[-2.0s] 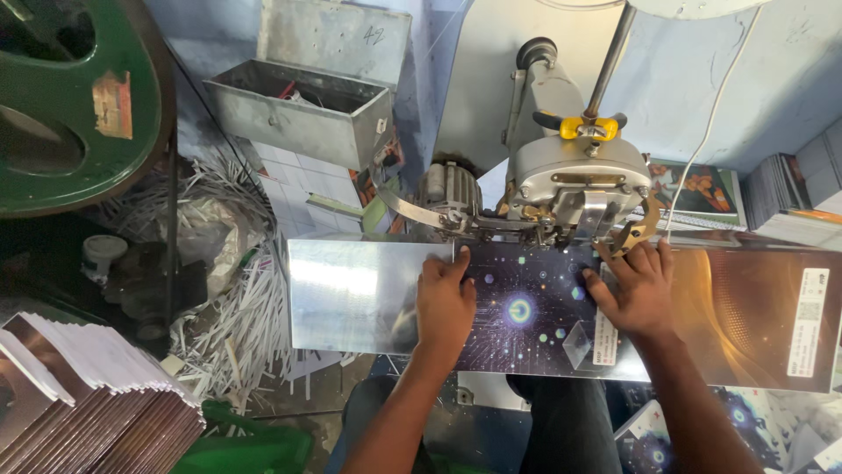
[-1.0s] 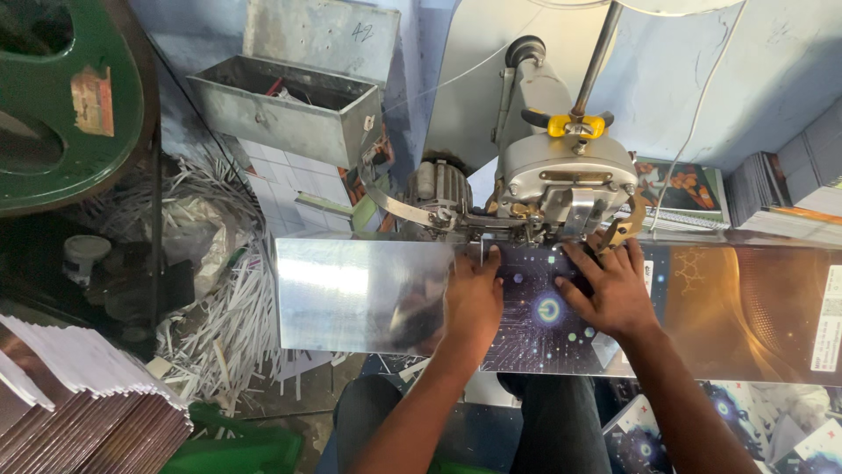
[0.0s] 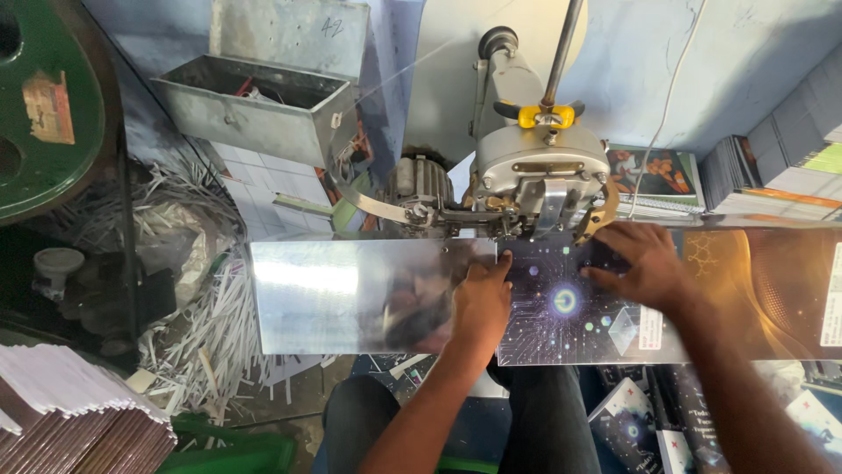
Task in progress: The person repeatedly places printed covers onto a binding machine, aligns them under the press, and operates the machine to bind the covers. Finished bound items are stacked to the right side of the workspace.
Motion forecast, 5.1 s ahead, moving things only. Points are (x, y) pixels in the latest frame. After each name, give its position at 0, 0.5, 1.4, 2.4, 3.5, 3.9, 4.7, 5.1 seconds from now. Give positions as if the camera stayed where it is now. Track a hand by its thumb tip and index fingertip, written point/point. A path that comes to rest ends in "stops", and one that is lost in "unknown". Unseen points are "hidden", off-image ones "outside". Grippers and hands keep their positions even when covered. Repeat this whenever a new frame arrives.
navy and brown printed booklet: (684, 296) (686, 299) outside outside (812, 473) (812, 473) hidden hidden
left hand: (507, 286)/(508, 257) (508, 282)/(508, 248) (512, 291)/(505, 254) (512, 296)/(508, 253) (470, 295)/(461, 287) (405, 294)/(396, 288) (163, 352)/(140, 333) (28, 433)/outside
right hand: (589, 279)/(596, 236) (690, 287)/(669, 225) outside outside/(817, 444) (633, 306)/(634, 268) (488, 306)/(466, 275) (340, 261)/(348, 221) (340, 260)/(343, 224)

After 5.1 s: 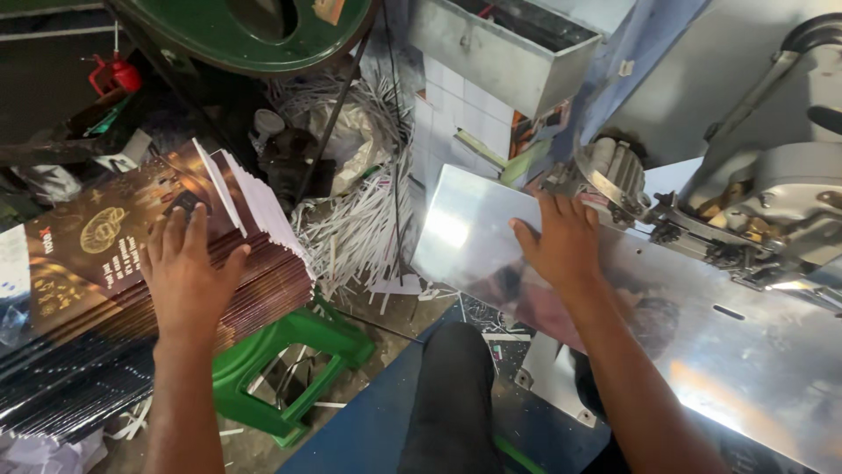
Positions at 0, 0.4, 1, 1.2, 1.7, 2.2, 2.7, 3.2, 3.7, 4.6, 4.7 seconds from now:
navy and brown printed booklet: (37, 279) (44, 278) (98, 261) (145, 242) (198, 236) (213, 237) (204, 235) (241, 238) (342, 233) (351, 241) (344, 242)
left hand: (243, 252)/(197, 208) (231, 249)/(203, 226) (270, 251)/(259, 233) (311, 260)/(305, 235) (381, 271)/(358, 240) (286, 195)/(267, 175) (292, 190)/(266, 179) (337, 191)/(316, 179) (291, 186)/(259, 173) (179, 246)/(165, 256) (174, 243)/(158, 248)
right hand: (514, 224)/(534, 191) (517, 225)/(541, 194) (509, 218)/(524, 191) (430, 243)/(435, 222) (380, 237)/(372, 234) (390, 239)/(380, 230) (395, 246)/(394, 224) (429, 273)/(430, 263) (536, 300)/(523, 293) (541, 318)/(538, 276) (553, 353)/(543, 282)

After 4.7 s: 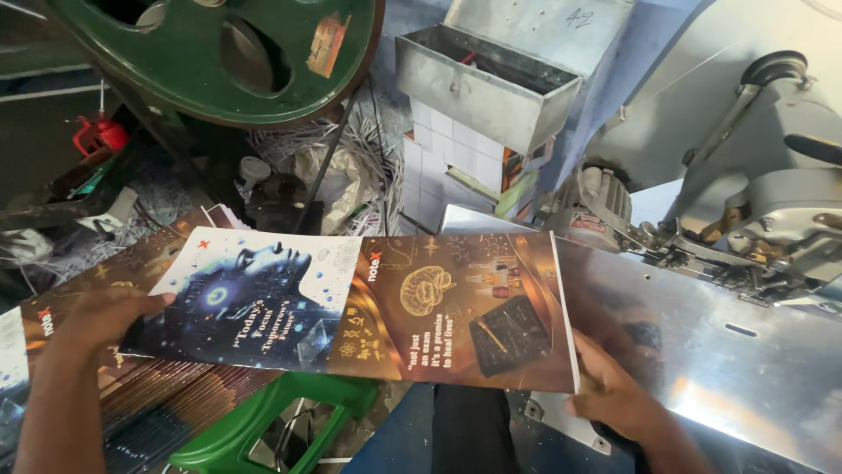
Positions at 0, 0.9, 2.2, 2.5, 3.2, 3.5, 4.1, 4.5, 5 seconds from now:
navy and brown printed booklet: (353, 305) (360, 272) (452, 259) (481, 277) (518, 300) (540, 311) (556, 318) (555, 322) (585, 332)
left hand: (168, 301)/(151, 306) (111, 237)/(104, 219) (329, 164)/(330, 148) (355, 182)/(358, 168) (391, 199)/(392, 183) (406, 211)/(407, 194) (416, 216)/(415, 198) (414, 219)/(412, 196) (442, 228)/(445, 205)
right hand: (564, 398)/(548, 323) (583, 368)/(579, 360) (638, 296)/(635, 301) (679, 313)/(674, 324) (744, 336)/(745, 345) (778, 350)/(784, 352) (785, 365)/(804, 325) (783, 364)/(804, 329) (823, 378)/outside

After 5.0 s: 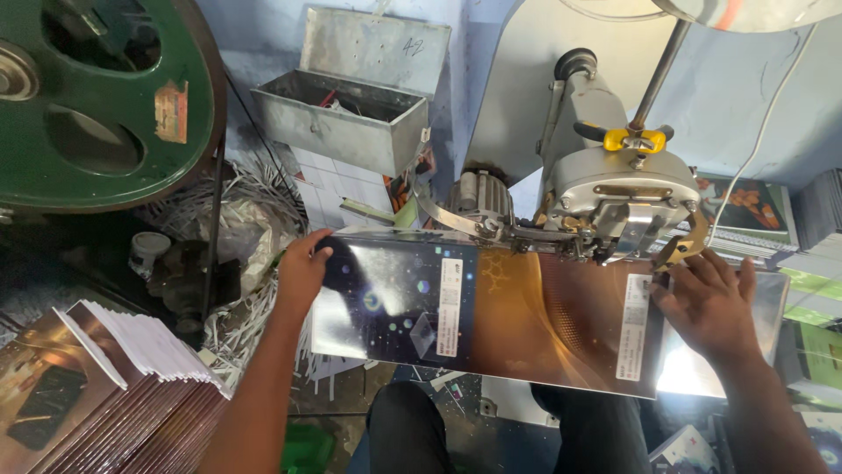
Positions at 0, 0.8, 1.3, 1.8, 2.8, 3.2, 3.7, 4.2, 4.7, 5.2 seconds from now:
navy and brown printed booklet: (476, 312) (513, 314) (540, 320) (564, 320) (615, 327) (618, 331) (656, 334) (689, 339) (708, 340) (747, 344)
left hand: (331, 252)/(327, 229) (360, 257)/(357, 235) (386, 260)/(382, 238) (405, 262)/(402, 240) (448, 288)/(441, 262) (456, 291)/(449, 265) (485, 293)/(481, 268) (515, 297)/(514, 272) (528, 297)/(529, 273) (560, 305)/(565, 281)
right hand: (656, 295)/(669, 264) (694, 297)/(702, 261) (729, 301)/(736, 267) (755, 300)/(765, 270) (631, 283)/(644, 262) (640, 285)/(653, 269) (614, 292)/(624, 263) (648, 294)/(661, 262) (631, 294)/(644, 261) (621, 298)/(635, 263)

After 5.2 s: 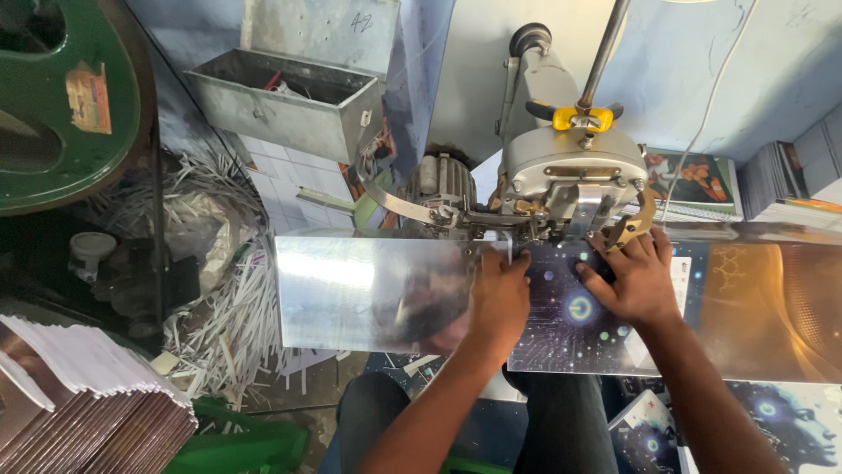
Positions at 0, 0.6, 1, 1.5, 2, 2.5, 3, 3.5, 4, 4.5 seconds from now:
navy and brown printed booklet: (697, 308) (711, 312) (714, 312) (739, 324) outside outside outside outside outside outside
left hand: (523, 282)/(527, 257) (533, 283)/(536, 258) (532, 280)/(536, 254) (528, 279)/(531, 248) (528, 284)/(529, 249) (538, 289)/(537, 255) (537, 291)/(536, 256) (536, 291)/(535, 255) (512, 288)/(509, 272) (439, 285)/(434, 285)
right hand: (581, 271)/(594, 236) (591, 273)/(598, 236) (710, 302)/(677, 231) (746, 307)/(730, 246) outside outside outside (821, 460)/outside (780, 351)/(795, 318) (581, 312)/(574, 284)

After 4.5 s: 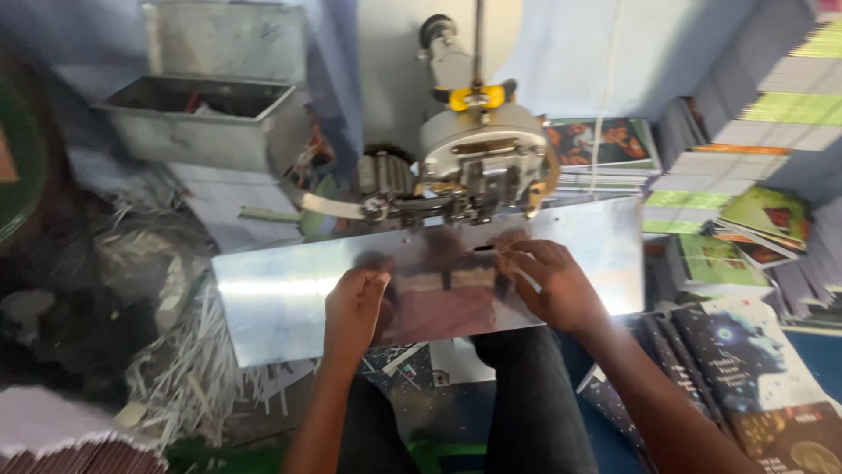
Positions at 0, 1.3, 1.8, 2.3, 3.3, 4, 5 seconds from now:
navy and brown printed booklet: hidden outside outside outside outside outside (116, 390)
left hand: (384, 280)/(381, 281) (47, 456)/outside outside (48, 451)/(43, 419) (131, 344)/(106, 334) (118, 325)/(89, 331) (86, 357)/(47, 357)
right hand: (518, 279)/(506, 254) (314, 270)/(305, 232) (315, 270)/(306, 231) (314, 266)/(309, 230) (234, 338)/(226, 332) (241, 343)/(242, 303) (349, 311)/(342, 310)

